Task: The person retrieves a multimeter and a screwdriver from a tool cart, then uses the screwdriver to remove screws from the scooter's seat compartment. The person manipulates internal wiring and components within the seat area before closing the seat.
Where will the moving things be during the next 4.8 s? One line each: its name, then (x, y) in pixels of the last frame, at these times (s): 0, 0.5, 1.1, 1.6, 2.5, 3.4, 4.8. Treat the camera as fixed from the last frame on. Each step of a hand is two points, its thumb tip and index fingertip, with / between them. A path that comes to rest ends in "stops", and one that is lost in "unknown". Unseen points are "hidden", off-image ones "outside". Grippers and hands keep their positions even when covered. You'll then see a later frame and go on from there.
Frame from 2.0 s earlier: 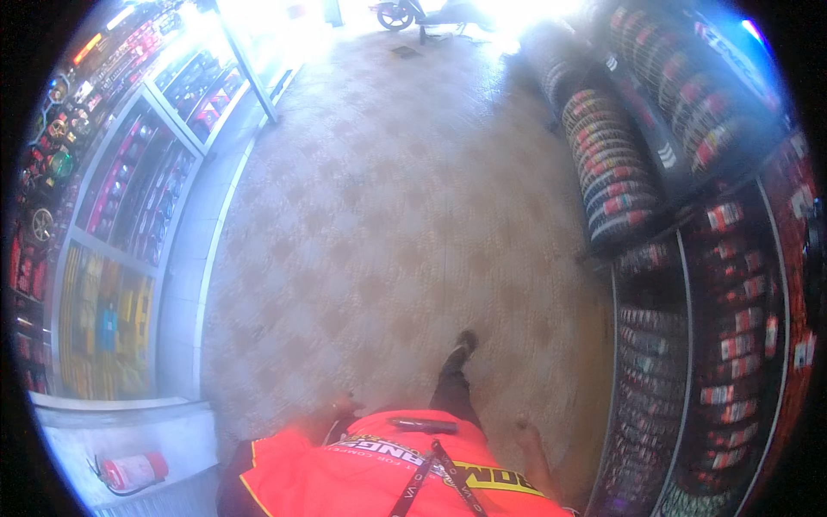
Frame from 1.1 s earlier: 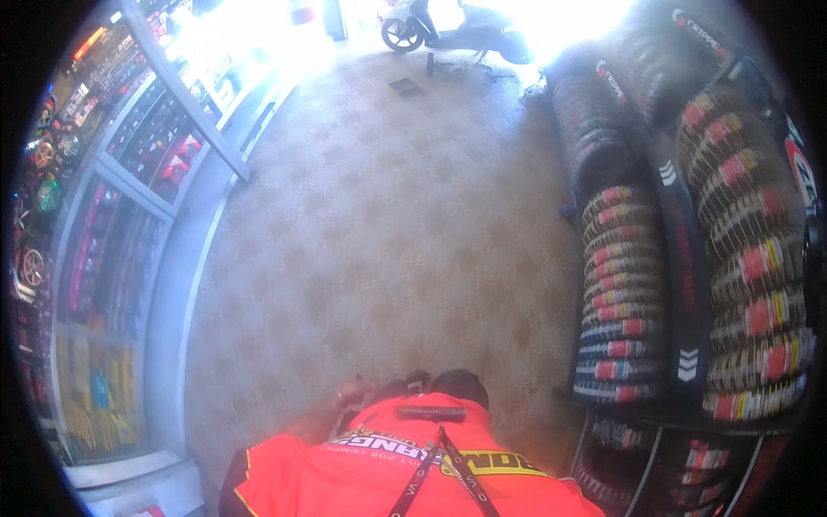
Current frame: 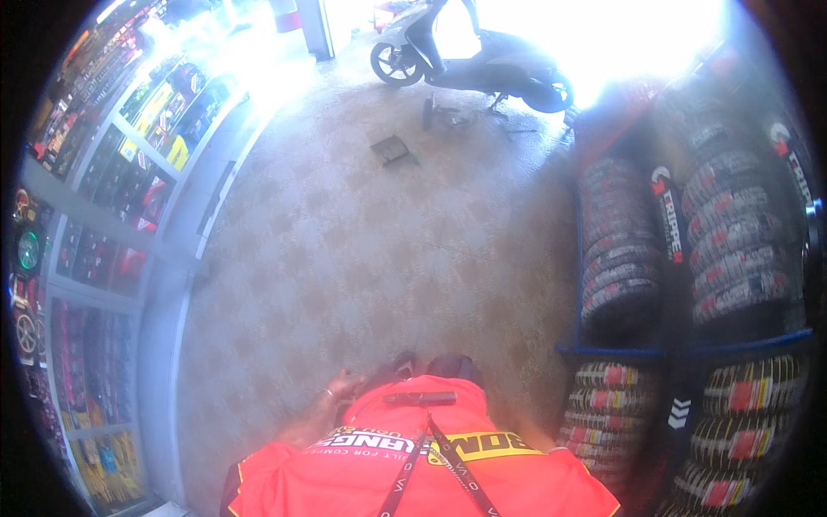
left hand: (366, 377)/(353, 372) (369, 298)/(354, 297) (354, 207)/(339, 214) (340, 172)/(330, 182) (311, 77)/(305, 86) (327, 26)/(322, 33) (349, 2)/(338, 7)
right hand: (497, 401)/(505, 399) (501, 237)/(507, 241) (485, 185)/(492, 191) (451, 146)/(459, 152) (388, 52)/(394, 57) (379, 8)/(383, 11) outside

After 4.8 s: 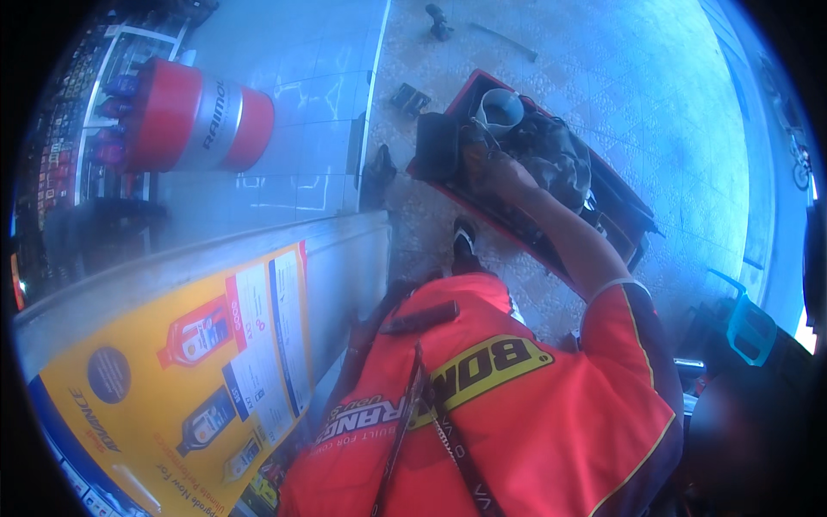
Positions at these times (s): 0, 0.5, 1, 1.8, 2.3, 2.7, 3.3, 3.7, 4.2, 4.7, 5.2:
orange digital multimeter: (476, 158) (476, 158) (471, 151) (482, 170) (553, 154) hidden hidden (717, 516) (468, 367) (513, 374) (525, 363)
red and black test probes with leads: hidden hidden hidden hidden (478, 174) (657, 215) (652, 392) outside hidden hidden hidden
left hand: (381, 310)/(356, 305) (377, 288)/(348, 285) (375, 282)/(345, 280) (373, 295)/(345, 288) (378, 301)/(349, 289) (382, 302)/(350, 287) (420, 299)/(383, 281) (438, 299)/(415, 258) (475, 373)/(469, 322) (515, 374)/(519, 337) (517, 364)/(519, 332)
right hand: (486, 181)/(484, 172) (502, 159)/(502, 149) (463, 151)/(461, 138) (488, 182)/(473, 161) (578, 186)/(599, 148) unknown

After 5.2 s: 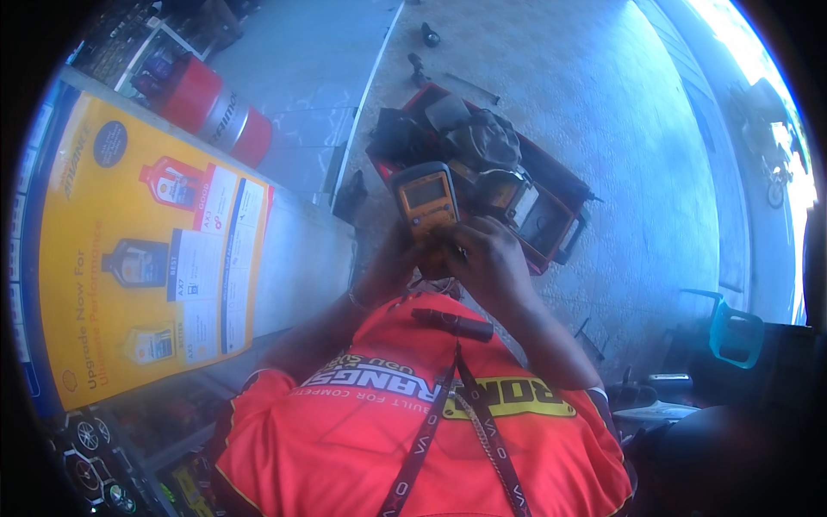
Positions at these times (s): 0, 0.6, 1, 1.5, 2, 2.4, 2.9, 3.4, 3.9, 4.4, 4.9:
orange digital multimeter: (428, 207) (427, 214) (432, 219) (434, 202) (420, 176) (412, 176) (411, 183) (428, 188) (425, 172) (411, 161) (407, 162)
red and black test probes with leads: hidden hidden (449, 281) (460, 293) (543, 353) (570, 330) (574, 251) (555, 199) (509, 175) (495, 176) (491, 178)
left hand: (431, 239)/(432, 211) (424, 238)/(430, 218) (423, 237)/(435, 217) (423, 220)/(426, 201) (407, 199)/(418, 189) (402, 195)/(413, 181) (414, 219)/(418, 198) (429, 207)/(429, 186) (424, 180)/(427, 171) (409, 167)/(414, 161) (402, 167)/(409, 162)
right hand: (448, 250)/(446, 236) (443, 252)/(439, 241) (477, 244)/(476, 216) (457, 296)/(460, 287) (558, 348)/(559, 354) (570, 338)/(562, 344) (591, 247)/(581, 239) (542, 200)/(547, 194) (497, 182)/(503, 178) (493, 183)/(500, 182) (486, 175)/(494, 178)

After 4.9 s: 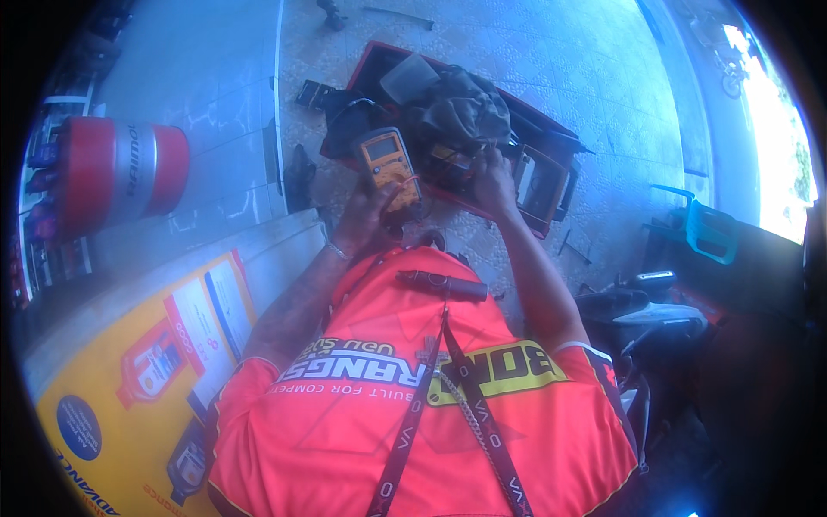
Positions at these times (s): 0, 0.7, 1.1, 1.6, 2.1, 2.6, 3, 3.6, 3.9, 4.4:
orange digital multimeter: (390, 172) (378, 172) (377, 178) (376, 178) (377, 180) (415, 178) (437, 177) (441, 179) stops
red and black test probes with leads: (483, 155) (470, 152) (468, 156) (468, 155) (502, 156) (557, 167) (558, 155) (554, 162) (547, 178) (560, 160)
left hand: (390, 184)/(390, 167) (377, 184)/(378, 167) (376, 190)/(377, 171) (377, 192)/(377, 172) (379, 194)/(379, 174) (416, 193)/(419, 176) (442, 192)/(437, 172) (447, 195)/(440, 177) (448, 193)/(439, 175) (453, 192)/(444, 174)
right hand: (478, 154)/(485, 153) (467, 149)/(474, 152) (462, 152)/(471, 154) (464, 154)/(473, 157) (501, 159)/(497, 159) (566, 168)/(562, 166) (558, 154)/(555, 154) (559, 154)/(555, 150) (552, 177)/(550, 168) (558, 168)/(559, 157)

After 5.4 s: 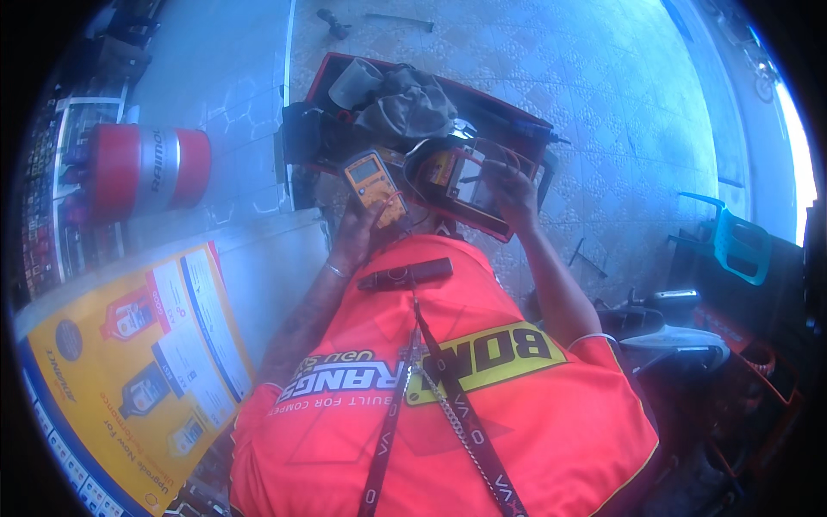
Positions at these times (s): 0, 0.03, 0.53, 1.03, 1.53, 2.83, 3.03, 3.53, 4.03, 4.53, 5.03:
orange digital multimeter: (375, 189) (375, 188) (379, 182) (382, 182) (384, 183) (385, 193) (385, 195) (384, 197) (388, 198) (393, 199) (396, 201)
red and black test probes with leads: (487, 168) (488, 168) (483, 135) (484, 130) (475, 126) (433, 150) stops
left hand: (377, 201)/(379, 187) (377, 201)/(380, 187) (382, 197)/(380, 180) (386, 197)/(383, 180) (388, 197)/(385, 182) (391, 206)/(386, 190) (393, 208)/(389, 192) (393, 209)/(389, 194) (397, 209)/(394, 193) (401, 210)/(398, 194) (403, 212)/(399, 196)
right hand: (489, 178)/(487, 165) (491, 175)/(489, 162) (489, 149)/(489, 137) (492, 145)/(492, 132) (486, 137)/(484, 126) (442, 154)/(439, 151) (439, 167)/(436, 165) (437, 173)/(441, 164) (440, 165)/(434, 164) stops

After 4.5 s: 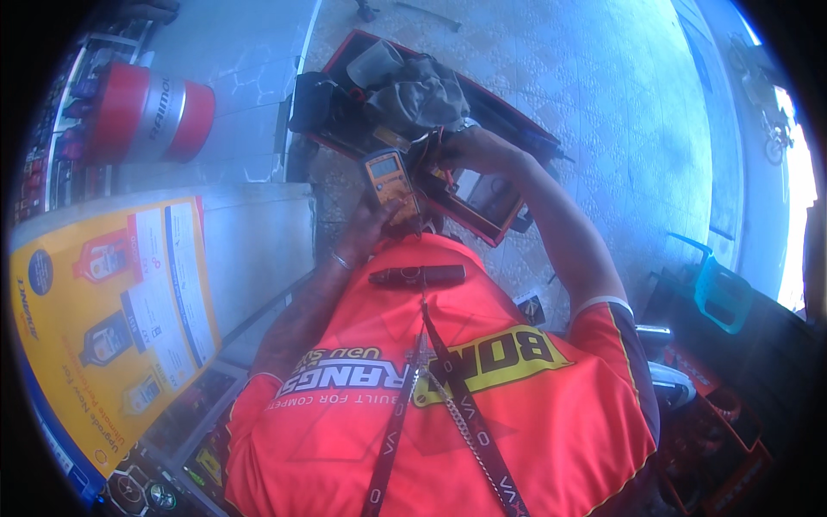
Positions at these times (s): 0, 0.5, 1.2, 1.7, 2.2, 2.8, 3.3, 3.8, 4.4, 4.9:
orange digital multimeter: (392, 187) (394, 189) (395, 189) (388, 173) (381, 160) (434, 111) (498, 123) (500, 120) (500, 120) hidden
red and black test probes with leads: (435, 149) (436, 148) (436, 147) (487, 94) (493, 132) hidden hidden hidden hidden hidden
scooter battery with orange label: (456, 180) (456, 180) (456, 180) (456, 180) (456, 180) (456, 180) (456, 180) (455, 162) (550, 245) (654, 387)
left hand: (397, 200)/(396, 184) (399, 203)/(397, 186) (399, 203)/(399, 186) (392, 189)/(394, 172) (387, 178)/(393, 162) (389, 160)/(395, 138) (372, 164)/(376, 142) (379, 169)/(383, 148) (408, 188)/(403, 163) (544, 272)/(549, 247)
right hand: (443, 164)/(438, 162) (442, 164)/(439, 161) (436, 169)/(444, 160) (492, 101)/(490, 103) (485, 139)/(511, 122) (451, 118)/(462, 118) (513, 128)/(510, 137) (451, 163)/(479, 177) (520, 245)/(550, 235) (650, 382)/(645, 389)

